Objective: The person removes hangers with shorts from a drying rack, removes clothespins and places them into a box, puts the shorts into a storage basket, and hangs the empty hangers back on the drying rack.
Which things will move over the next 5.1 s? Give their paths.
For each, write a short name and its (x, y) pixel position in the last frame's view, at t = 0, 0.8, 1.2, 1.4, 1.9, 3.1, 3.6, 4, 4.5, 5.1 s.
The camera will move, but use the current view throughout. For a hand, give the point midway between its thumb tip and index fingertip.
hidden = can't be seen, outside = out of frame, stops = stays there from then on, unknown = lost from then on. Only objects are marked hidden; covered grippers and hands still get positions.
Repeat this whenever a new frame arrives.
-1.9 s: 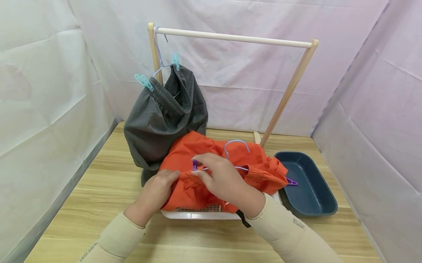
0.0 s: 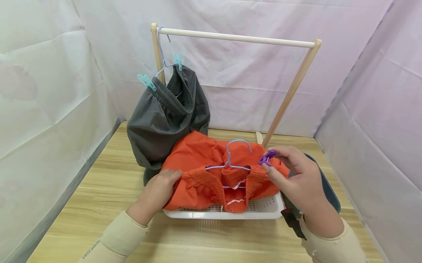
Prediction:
purple clothespin: (267, 157) (289, 154) (295, 154) (298, 154) (306, 156) (305, 170) (303, 178) hidden hidden hidden
right hand: (266, 159) (289, 155) (293, 156) (295, 157) (302, 158) (304, 174) (303, 183) (301, 189) (303, 194) (302, 196)

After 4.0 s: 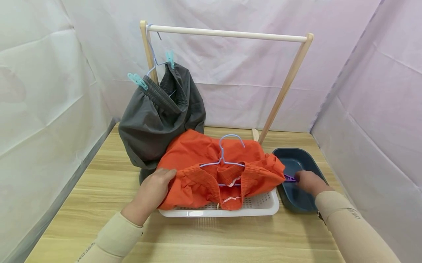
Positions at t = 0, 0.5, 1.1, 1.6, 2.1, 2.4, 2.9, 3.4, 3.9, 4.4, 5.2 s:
right hand: (298, 185) (299, 190) (299, 192) (298, 191) (302, 188) (308, 176) (299, 165) (281, 165) (267, 171) (260, 173) (258, 176)

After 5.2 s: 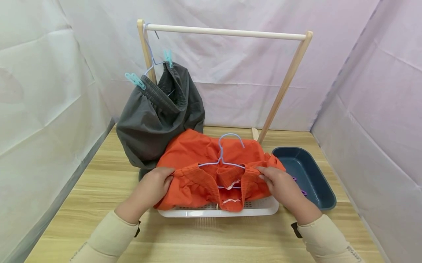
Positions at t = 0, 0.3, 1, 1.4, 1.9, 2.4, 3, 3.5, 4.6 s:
orange shorts: (216, 172) (217, 172) (217, 172) (218, 171) (220, 169) (223, 167) (225, 167) (229, 167) (239, 167)
light blue wire hanger: (221, 166) (221, 166) (222, 165) (227, 161) (239, 155) (251, 151) (258, 148) (272, 141) (292, 127)
left hand: (173, 177) (174, 175) (182, 177) (185, 171) (180, 161) (171, 153) (167, 152) (167, 152) (187, 164)
right hand: (258, 176) (259, 177) (260, 175) (267, 170) (277, 165) (289, 164) (296, 163) (305, 162) (337, 148)

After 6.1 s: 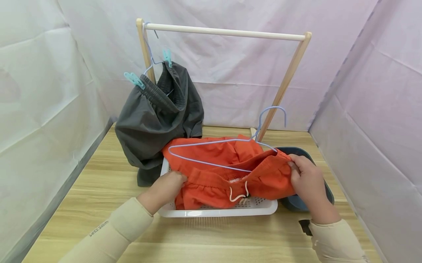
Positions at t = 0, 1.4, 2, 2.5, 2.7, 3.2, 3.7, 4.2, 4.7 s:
light blue wire hanger: (246, 150) (235, 157) (230, 158) (226, 156) (224, 155) (217, 153) (204, 150) (194, 148) (179, 138)
left hand: (181, 188) (180, 160) (181, 165) (179, 165) (177, 164) (168, 160) (157, 155) (146, 154) (130, 150)
right hand: (291, 161) (277, 160) (274, 159) (270, 156) (269, 154) (267, 153) (268, 154) (272, 154) (275, 154)

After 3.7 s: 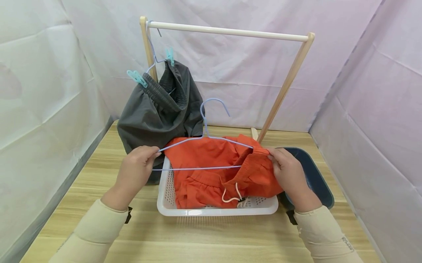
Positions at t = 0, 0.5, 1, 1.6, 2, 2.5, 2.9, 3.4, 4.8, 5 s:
orange shorts: (223, 174) (223, 174) (224, 174) (224, 173) (221, 170) (217, 165) (215, 165) (216, 166) (215, 170) (215, 171)
light blue wire hanger: (205, 149) (196, 147) (181, 137) (186, 133) (191, 132) (193, 131) (195, 132) (198, 131) (203, 122) (204, 120)
left hand: (158, 154) (148, 152) (131, 149) (136, 147) (142, 147) (145, 146) (146, 146) (151, 147) (156, 141) (156, 139)
right hand: (269, 154) (273, 155) (276, 155) (242, 161) (217, 170) (194, 182) (186, 189) (185, 195) (227, 172) (241, 169)

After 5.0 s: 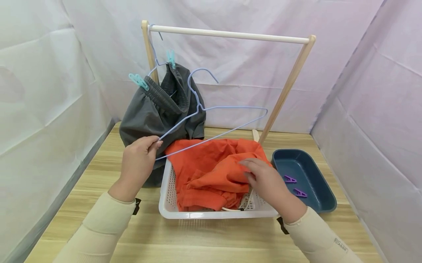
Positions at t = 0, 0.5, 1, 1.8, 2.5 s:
light blue wire hanger: (205, 122) (210, 118) (215, 111) (226, 95) (236, 74)
left hand: (158, 142) (165, 136) (170, 129) (184, 111) (195, 85)
right hand: (242, 171) (272, 179) (280, 199) (277, 205) (277, 205)

